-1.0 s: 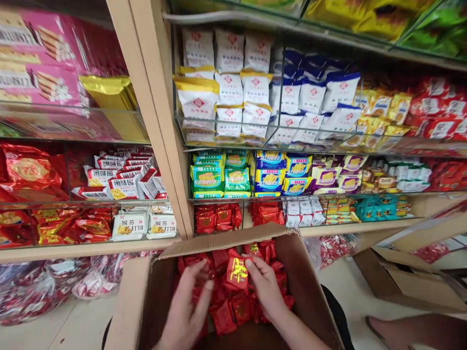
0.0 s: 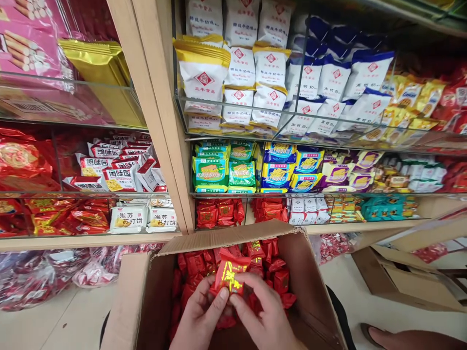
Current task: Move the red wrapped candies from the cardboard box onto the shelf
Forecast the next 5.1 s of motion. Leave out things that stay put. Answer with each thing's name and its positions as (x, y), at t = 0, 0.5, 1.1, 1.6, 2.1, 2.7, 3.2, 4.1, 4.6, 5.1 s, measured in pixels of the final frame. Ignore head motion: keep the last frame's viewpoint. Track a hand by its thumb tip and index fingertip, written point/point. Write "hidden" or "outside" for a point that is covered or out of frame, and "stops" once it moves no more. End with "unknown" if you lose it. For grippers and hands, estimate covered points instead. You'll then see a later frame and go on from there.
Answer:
red wrapped candy: (231, 274) (234, 216) hidden hidden hidden hidden hidden hidden hidden hidden
red wrapped candy: hidden hidden hidden hidden hidden (228, 283) (230, 282) (238, 298) (234, 292) (251, 316)
open cardboard box: (228, 297) (215, 296) (209, 294) (213, 293) (214, 290) (230, 289) (232, 289) (239, 283) stops
left hand: (225, 292)/(226, 277) (184, 236)/(184, 237) (182, 238)/(182, 244) (182, 238)/(181, 243) (182, 237)/(181, 242) (182, 237)/(181, 237) (183, 235)/(180, 241) (230, 276)/(228, 282) unknown
right hand: (239, 297)/(235, 277) (233, 220)/(232, 212) (233, 213)/(232, 209) (236, 220)/(233, 211) (223, 268)/(228, 271) (233, 297)/(228, 275) (229, 297)/(229, 270) (252, 267)/(245, 282) (252, 268)/(252, 286) (258, 293)/(245, 295)

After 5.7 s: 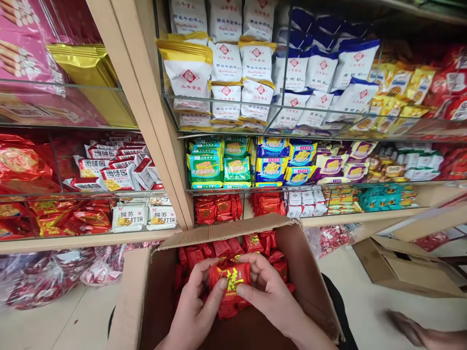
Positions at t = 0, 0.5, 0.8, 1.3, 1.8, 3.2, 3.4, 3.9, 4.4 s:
red wrapped candy: (230, 278) (221, 212) (206, 214) (204, 215) hidden hidden hidden hidden hidden
red wrapped candy: hidden hidden hidden hidden hidden (214, 277) (218, 291) (219, 297) (221, 217)
open cardboard box: (230, 292) (223, 280) (218, 273) (216, 276) (221, 278) (232, 296) (232, 296) (232, 296) (230, 289)
left hand: (221, 285)/(217, 263) (179, 229)/(178, 235) (176, 232)/(176, 239) (176, 232)/(175, 240) (176, 232)/(176, 238) (184, 255)/(188, 245) (206, 281)/(209, 273) (202, 275)/(203, 292) (203, 227)/(205, 231)
right hand: (240, 289)/(240, 266) (226, 216)/(225, 209) (213, 221)/(212, 215) (210, 220)/(209, 216) (203, 273)/(207, 276) (222, 266)/(224, 275) (231, 272)/(227, 282) (232, 288)/(227, 283) (231, 221)/(227, 215)

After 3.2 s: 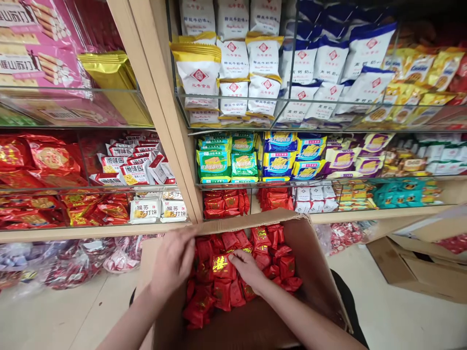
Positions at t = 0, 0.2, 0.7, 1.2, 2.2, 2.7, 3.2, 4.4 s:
red wrapped candy: (223, 265) (226, 277) (227, 281) (228, 209) (228, 206) (226, 206) hidden hidden
red wrapped candy: hidden hidden hidden hidden hidden hidden (222, 258) (225, 274)
open cardboard box: (241, 284) (241, 284) (241, 284) (237, 275) (234, 269) (233, 269) (233, 268) (239, 268)
left hand: (194, 243)/(198, 234) (215, 267)/(217, 261) (211, 261)/(213, 277) (211, 218)/(213, 222) (223, 221)/(223, 208) (223, 221)/(223, 207) (220, 221)/(224, 211) (217, 265)/(218, 262)
right hand: (229, 256)/(231, 264) (238, 260)/(235, 270) (239, 274)/(235, 270) (237, 213)/(234, 207) (228, 201)/(227, 200) (229, 203)/(227, 203) (235, 226)/(234, 228) (228, 257)/(225, 268)

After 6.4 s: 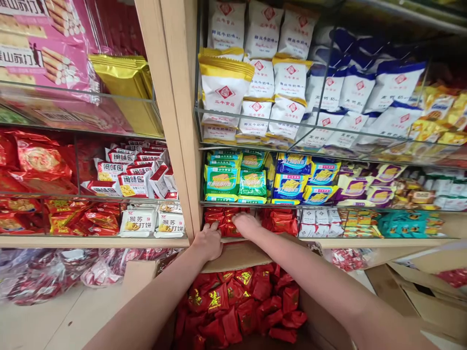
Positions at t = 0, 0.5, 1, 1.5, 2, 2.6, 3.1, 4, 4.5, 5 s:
red wrapped candy: hidden hidden (229, 324) (249, 320) (245, 323) (259, 334) (253, 310) hidden hidden hidden
open cardboard box: (237, 303) (251, 332) (251, 332) (251, 332) (251, 332) (251, 332) (251, 332) (231, 318) (223, 305) (230, 315)
left hand: (223, 243)/(222, 235) (224, 292)/(239, 285) unknown
right hand: (238, 227)/(235, 223) (236, 340)/(230, 319) (238, 334)/(233, 315) (255, 291)/(255, 304) (260, 294)/(260, 312) outside/(270, 327) (260, 320)/(255, 297) (231, 214)/(230, 213) unknown

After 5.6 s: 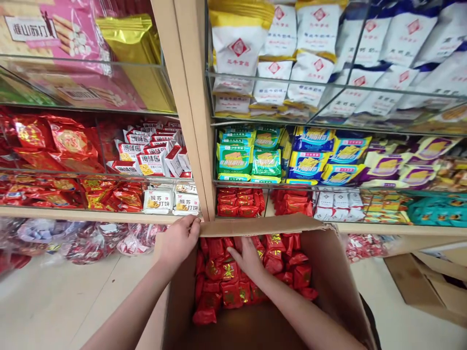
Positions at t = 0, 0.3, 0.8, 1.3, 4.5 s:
red wrapped candy: hidden (236, 248) (235, 246) (245, 281) (255, 294)
left hand: (198, 220)/(197, 227) (197, 220)/(196, 228) (203, 236)/(206, 231) (240, 266)/(239, 255) unknown
right hand: (232, 254)/(233, 239) (243, 243)/(238, 245) (238, 246)/(235, 251) (254, 292)/(253, 278) (263, 303)/(255, 289)

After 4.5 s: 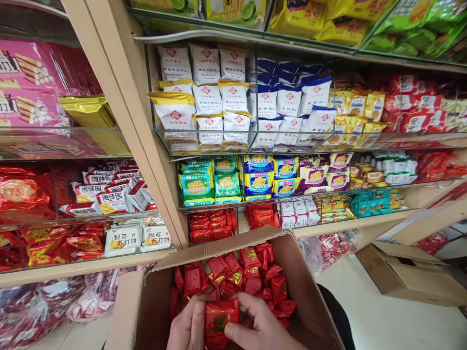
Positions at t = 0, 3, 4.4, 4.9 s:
red wrapped candy: (221, 320) (210, 232) hidden hidden
open cardboard box: (228, 299) (215, 303) (240, 274) (240, 274)
right hand: (227, 327)/(222, 315) (203, 237)/(208, 232) (268, 232)/(258, 226) (258, 251)/(251, 257)

